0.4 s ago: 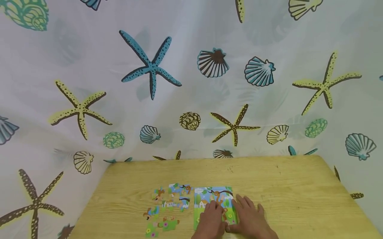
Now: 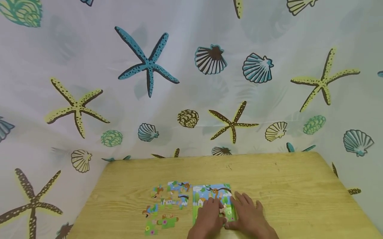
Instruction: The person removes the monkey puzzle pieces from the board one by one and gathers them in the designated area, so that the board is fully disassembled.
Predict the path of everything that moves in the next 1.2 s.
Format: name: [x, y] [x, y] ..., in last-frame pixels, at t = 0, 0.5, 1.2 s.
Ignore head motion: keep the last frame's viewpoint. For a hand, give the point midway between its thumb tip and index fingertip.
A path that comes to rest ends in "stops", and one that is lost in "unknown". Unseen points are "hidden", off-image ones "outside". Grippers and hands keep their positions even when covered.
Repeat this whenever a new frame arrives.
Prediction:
green puzzle piece with yellow flower: [227, 212] [224, 209] [186, 219]
left hand: [212, 204] [206, 196] [176, 204]

